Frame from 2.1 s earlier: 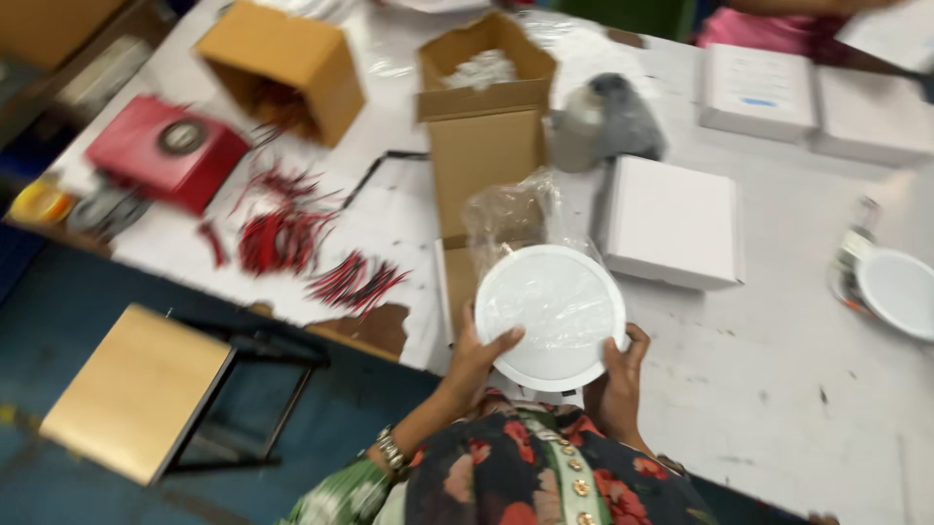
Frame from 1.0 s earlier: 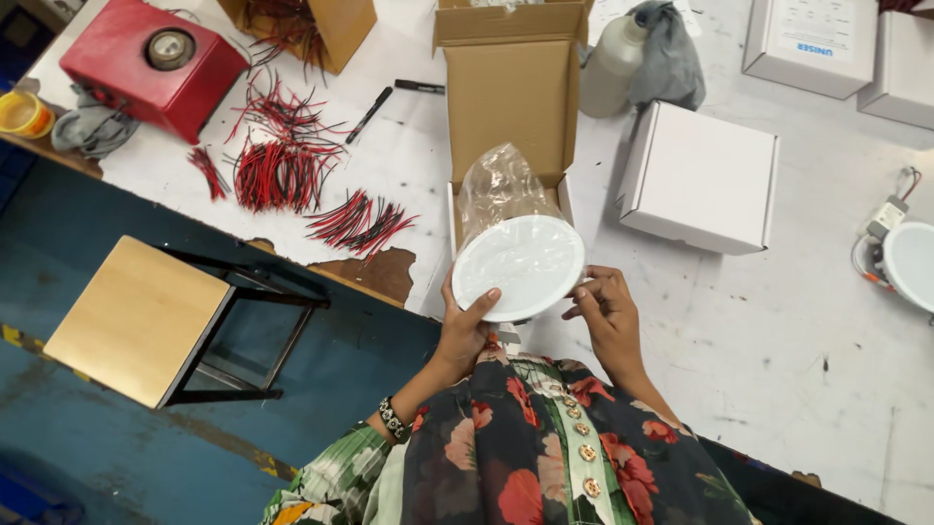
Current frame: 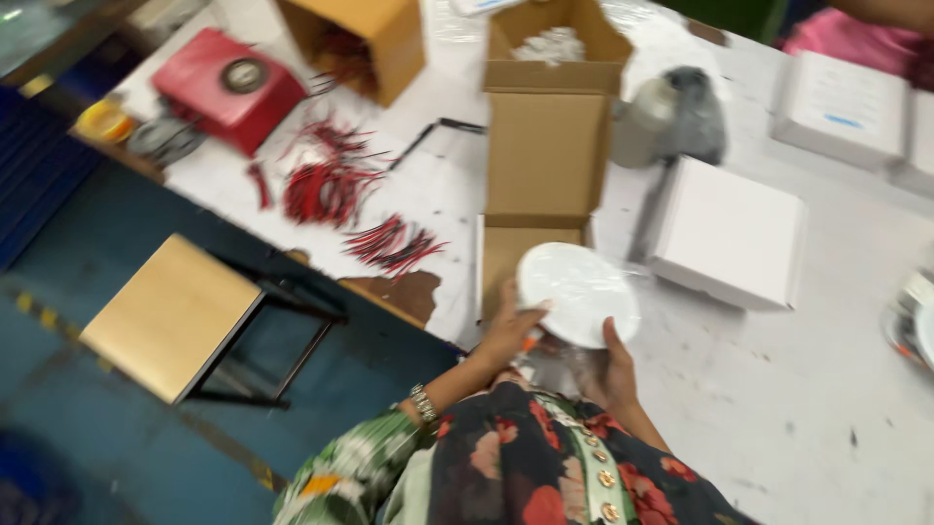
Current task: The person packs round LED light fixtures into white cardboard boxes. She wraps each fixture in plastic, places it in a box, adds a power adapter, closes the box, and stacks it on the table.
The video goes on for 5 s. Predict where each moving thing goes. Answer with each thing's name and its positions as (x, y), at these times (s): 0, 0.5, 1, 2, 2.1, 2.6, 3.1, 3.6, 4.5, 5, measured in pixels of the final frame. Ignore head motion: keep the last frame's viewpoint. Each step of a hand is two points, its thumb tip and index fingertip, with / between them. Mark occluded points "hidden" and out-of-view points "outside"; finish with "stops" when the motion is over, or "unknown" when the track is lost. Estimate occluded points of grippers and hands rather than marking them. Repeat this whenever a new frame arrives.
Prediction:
round white LED light fixture: (578, 295) (636, 281) (633, 283) (523, 255) (522, 257) (534, 287) (536, 296) (529, 296) (530, 303) (533, 304)
clear plastic bag: (579, 314) (636, 297) (632, 297) (523, 249) (522, 251) (535, 282) (537, 290) (530, 291) (532, 298) (534, 300)
white cardboard box with hinged lid: (536, 241) (536, 241) (536, 241) (525, 244) (525, 245) (541, 275) stops
small white power adapter with wires: hidden hidden hidden (579, 363) (579, 363) (591, 375) (586, 381) (569, 297) (572, 293) (583, 290)
left hand: (539, 302)/(517, 274) (559, 314)/(550, 305) (565, 317)/(562, 305) (502, 332)/(513, 325) (501, 332)/(510, 326) (524, 325)/(532, 306) (573, 342)/(583, 339) (549, 338)/(560, 333) (550, 270)/(549, 253) (558, 286)/(554, 252)
right hand: (610, 321)/(585, 310) (667, 319)/(643, 287) (668, 316)/(621, 293) (540, 324)/(523, 277) (535, 324)/(522, 286) (593, 340)/(607, 320) (585, 373)/(608, 371) (572, 337)/(575, 304) (573, 305)/(581, 290) (578, 300)/(583, 287)

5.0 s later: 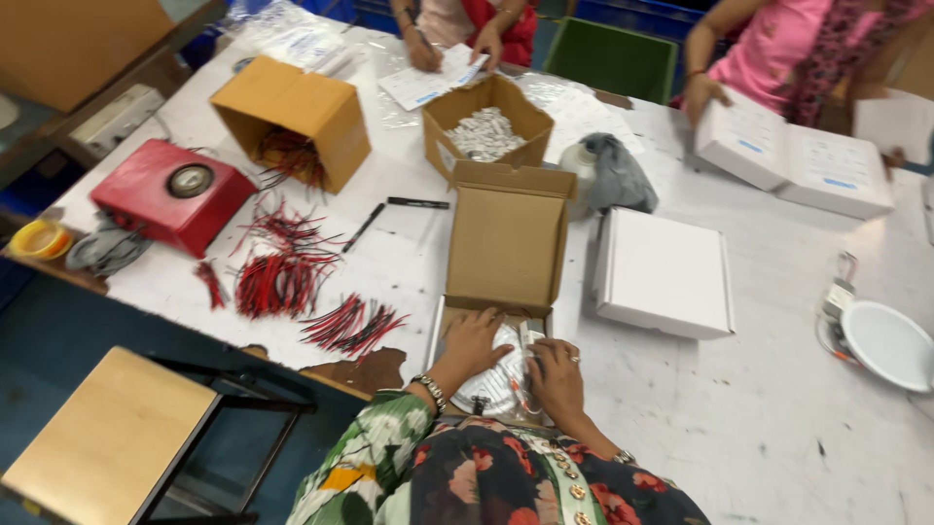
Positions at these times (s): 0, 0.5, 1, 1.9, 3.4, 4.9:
white cardboard box with hinged lid: (493, 343) (493, 343) (493, 365) (493, 366) (494, 350) (583, 365)
left hand: (510, 350)/(502, 318) (422, 235)/(429, 235) (448, 360)/(450, 344) (424, 401)/(417, 393) (444, 426)/(441, 360) (518, 400)/(516, 394)
right hand: (529, 362)/(532, 349) (587, 274)/(565, 279) (555, 368)/(548, 347) (542, 422)/(540, 434) (549, 424)/(555, 359) (645, 419)/(646, 416)

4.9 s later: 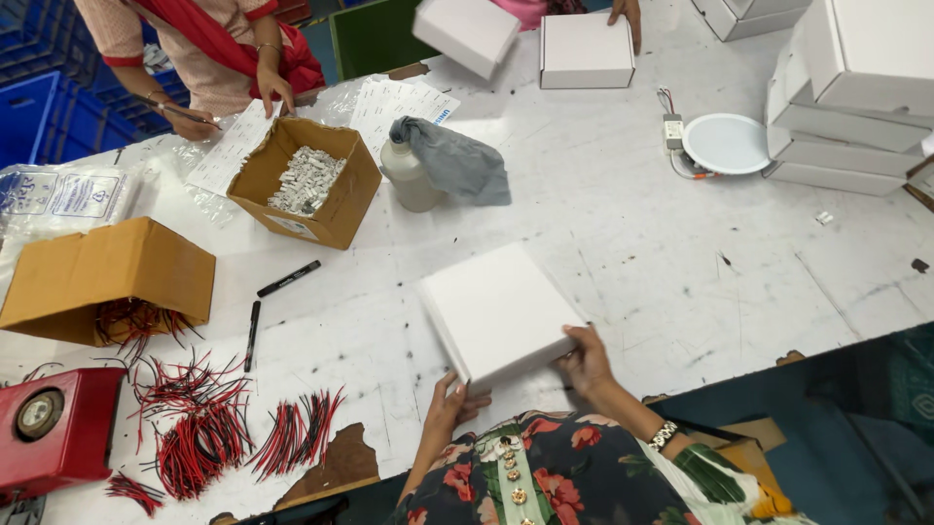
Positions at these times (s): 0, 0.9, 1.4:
white cardboard box with hinged lid: (499, 314) (599, 154) (599, 154)
right hand: (567, 327)/(570, 321) (505, 353)/(496, 351) (521, 357)/(516, 355)

